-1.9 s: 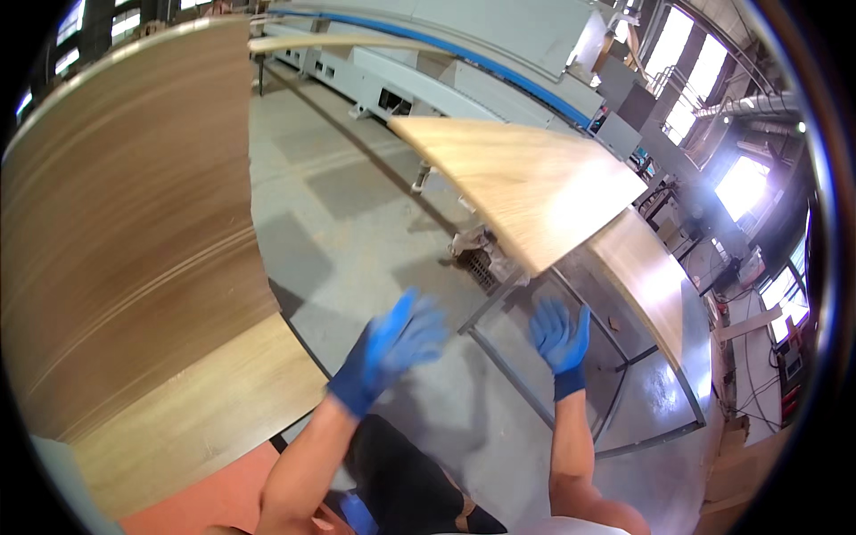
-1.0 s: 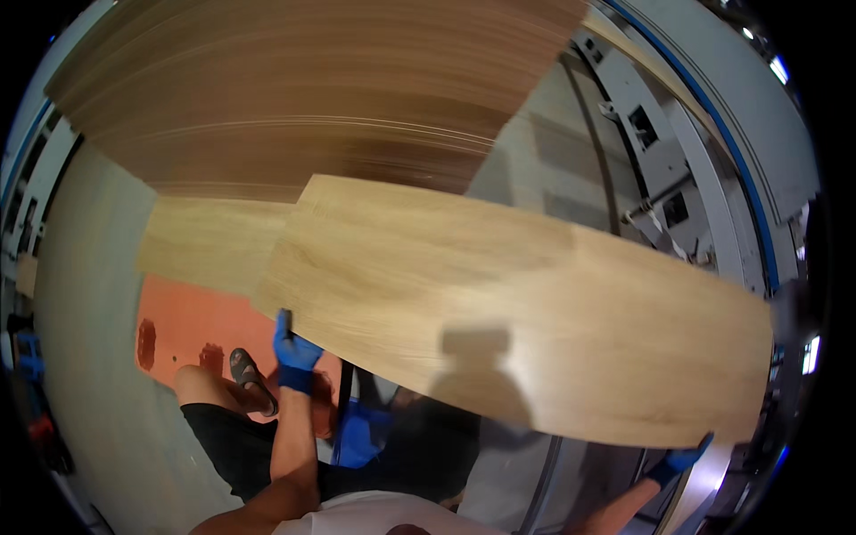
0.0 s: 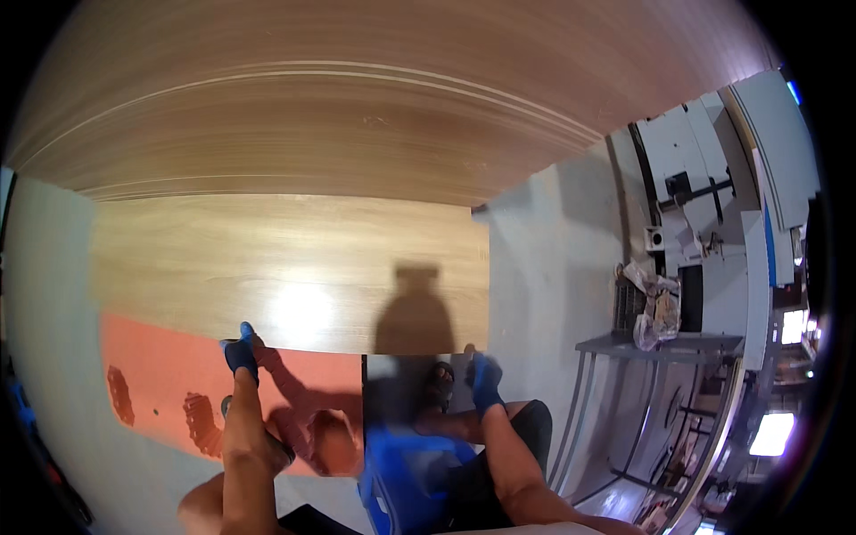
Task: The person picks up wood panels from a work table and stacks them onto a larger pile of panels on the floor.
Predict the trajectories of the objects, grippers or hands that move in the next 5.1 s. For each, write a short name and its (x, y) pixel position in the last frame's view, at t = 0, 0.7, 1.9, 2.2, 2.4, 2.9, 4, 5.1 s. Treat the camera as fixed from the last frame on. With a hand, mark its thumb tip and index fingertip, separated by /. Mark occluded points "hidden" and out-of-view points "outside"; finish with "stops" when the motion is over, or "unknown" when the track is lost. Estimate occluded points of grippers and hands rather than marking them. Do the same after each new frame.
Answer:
light oak wood panel: (294, 270) (303, 258) (256, 289) (256, 289) (256, 289) (256, 289) hidden hidden
light oak wood panel: (737, 81) (737, 81) (748, 324) (750, 334) (748, 355) (643, 466) (295, 289) (300, 259)
left hand: (243, 322)/(231, 327) (236, 311)/(231, 335) (650, 369)/(645, 368) (752, 412)/(744, 403) (716, 448)/(709, 444) (437, 486)/(447, 462) (210, 315)/(216, 332) (214, 316)/(203, 333)
right hand: (477, 353)/(477, 356) (466, 310)/(470, 319) (741, 404)/(738, 377) (732, 380)/(724, 363) (706, 405)/(726, 389) (696, 442)/(711, 443) (434, 377)/(431, 360) (463, 310)/(472, 316)

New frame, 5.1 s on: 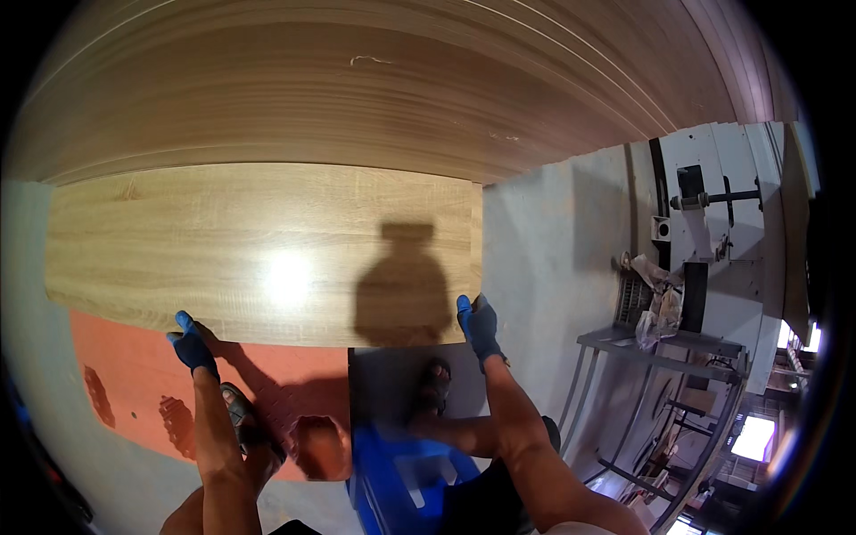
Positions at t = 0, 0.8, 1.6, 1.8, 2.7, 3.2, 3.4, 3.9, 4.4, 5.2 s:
light oak wood panel: (267, 251) (264, 241) (301, 503) (301, 503) (301, 503) hidden hidden hidden hidden hidden
light oak wood panel: (794, 227) hidden (786, 371) (772, 413) (511, 448) (278, 278) (250, 262) (260, 249) (269, 260) (98, 321)
left hand: (182, 310)/(173, 328) (185, 312)/(184, 324) (761, 429)/(757, 413) (738, 462)/(733, 446) (216, 333)/(232, 318) (197, 308)/(204, 327) (190, 301)/(202, 326) (158, 298)/(174, 318) (243, 316)/(246, 326) (752, 456)/(747, 442)
right hand: (464, 299)/(472, 304) (458, 293)/(459, 287) (746, 424)/(746, 403) (728, 443)/(730, 425) (667, 424)/(664, 406) (485, 360)/(477, 356) (517, 312)/(526, 309) (455, 303)/(464, 305) (477, 302)/(476, 296) (739, 426)/(737, 401)

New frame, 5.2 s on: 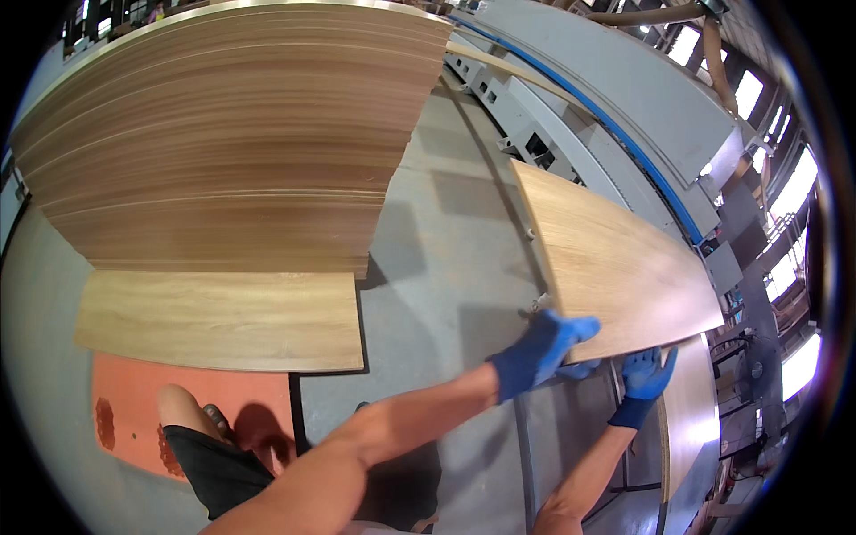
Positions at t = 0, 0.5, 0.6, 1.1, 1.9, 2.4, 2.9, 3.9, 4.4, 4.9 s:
light oak wood panel: (622, 267) (434, 337) (405, 350) (252, 326) (235, 325) (241, 321) (226, 318) stops
light oak wood panel: (515, 71) (515, 71) (515, 71) (515, 71) (515, 71) (515, 71) (515, 71) (613, 277) (453, 322) (337, 339)
left hand: (600, 322)/(600, 323) (210, 372)/(223, 361) (214, 384)/(223, 375) (186, 369)/(197, 376) (181, 359)/(190, 384) (178, 359)/(190, 376) (327, 327)/(333, 333) (579, 310)/(581, 302) (244, 360)/(263, 353) (213, 389)/(221, 384)
right hand: (675, 346)/(656, 331) (682, 386)/(674, 376) (680, 391)/(671, 381) (497, 368)/(492, 357) (380, 353)/(385, 360) (364, 350)/(372, 361) (392, 349)/(391, 344) (670, 369)/(648, 349) (677, 371)/(670, 358) (624, 351)/(615, 342)

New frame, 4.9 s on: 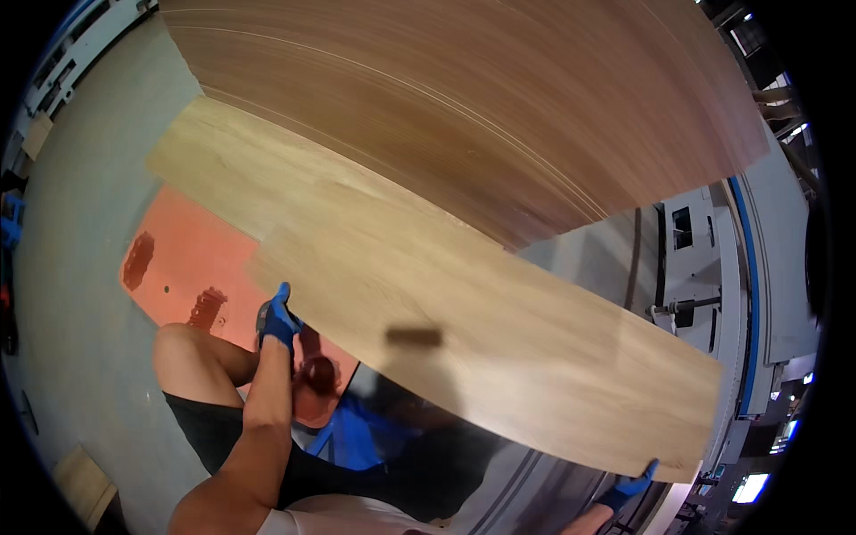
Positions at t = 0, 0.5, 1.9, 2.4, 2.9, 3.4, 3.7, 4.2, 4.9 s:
light oak wood panel: (495, 334) (334, 233) (338, 218) (429, 301) (429, 301) (429, 301) (429, 301) hidden hidden
light oak wood panel: (739, 177) (739, 177) (739, 177) (725, 373) (723, 394) (645, 396) (566, 380) (417, 262) (340, 225)
left hand: (287, 283)/(298, 281) (284, 247)/(279, 267) (258, 247)/(266, 262) (453, 335)/(454, 346) (715, 401)/(707, 400) (461, 343)/(477, 344) (292, 298)/(309, 289) (270, 253)/(283, 252) (248, 223)/(259, 243)
right hand: (655, 461)/(653, 448) (469, 364)/(459, 363) (459, 314)/(467, 322) (699, 454)/(706, 416) (702, 422)/(708, 404) (679, 499)/(682, 483) (666, 495)/(666, 481) (569, 404)/(563, 389) (462, 329)/(463, 333)

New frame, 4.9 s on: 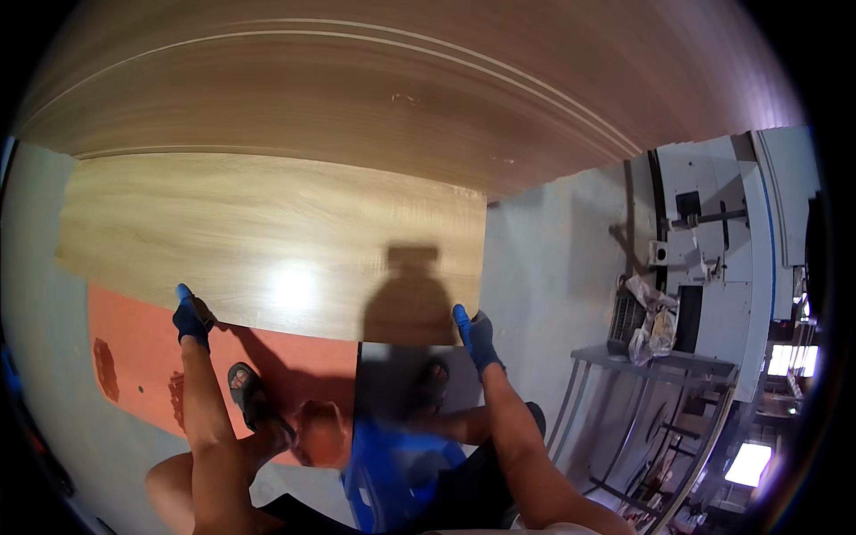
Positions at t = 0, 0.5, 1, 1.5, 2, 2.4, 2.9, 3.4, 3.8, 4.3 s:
light oak wood panel: (274, 243) (285, 238) (254, 225) (254, 225) (254, 225) (254, 225) (254, 225) (254, 225) (254, 225) hidden
light oak wood panel: hidden hidden hidden (781, 318) (771, 389) (754, 430) (716, 466) outside (439, 481) (307, 267)
left hand: (180, 280)/(202, 294) (190, 279)/(207, 298) (305, 346)/(307, 352) (457, 363)/(460, 361) (756, 376)/(737, 378) (740, 414)/(737, 396) (544, 505)/(563, 448) (216, 375)/(232, 360) (228, 354)/(239, 332) (177, 279)/(196, 284)
right hand: (462, 308)/(464, 309) (466, 305)/(467, 316) (551, 298)/(540, 290) (765, 346)/(760, 312) (738, 389)/(736, 370) (710, 419)/(719, 408) (709, 424)/(709, 405) (704, 428)/(701, 412) (664, 404)/(665, 389) (431, 369)/(423, 358)

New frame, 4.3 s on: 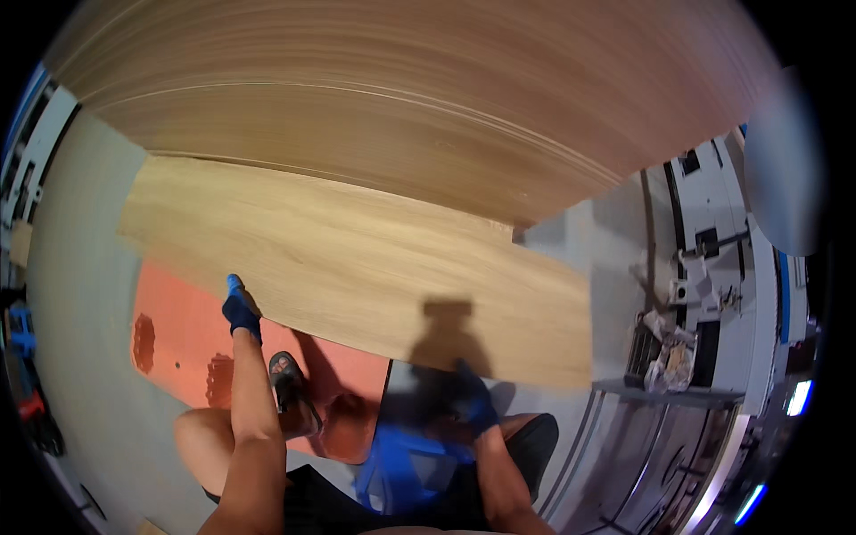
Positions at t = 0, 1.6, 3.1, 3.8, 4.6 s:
light oak wood panel: (354, 267) (359, 249) (194, 262) hidden hidden
light oak wood panel: (776, 121) (776, 121) (628, 353) (416, 277) (330, 257)
left hand: (231, 275)/(248, 283) (299, 305)/(307, 320) (288, 333)/(303, 315) (280, 297)/(295, 308) (231, 282)/(249, 292)
right hand: (451, 374)/(445, 365) (498, 325)/(499, 324) (724, 447)/(725, 429) (613, 386)/(607, 371) (494, 319)/(488, 331)

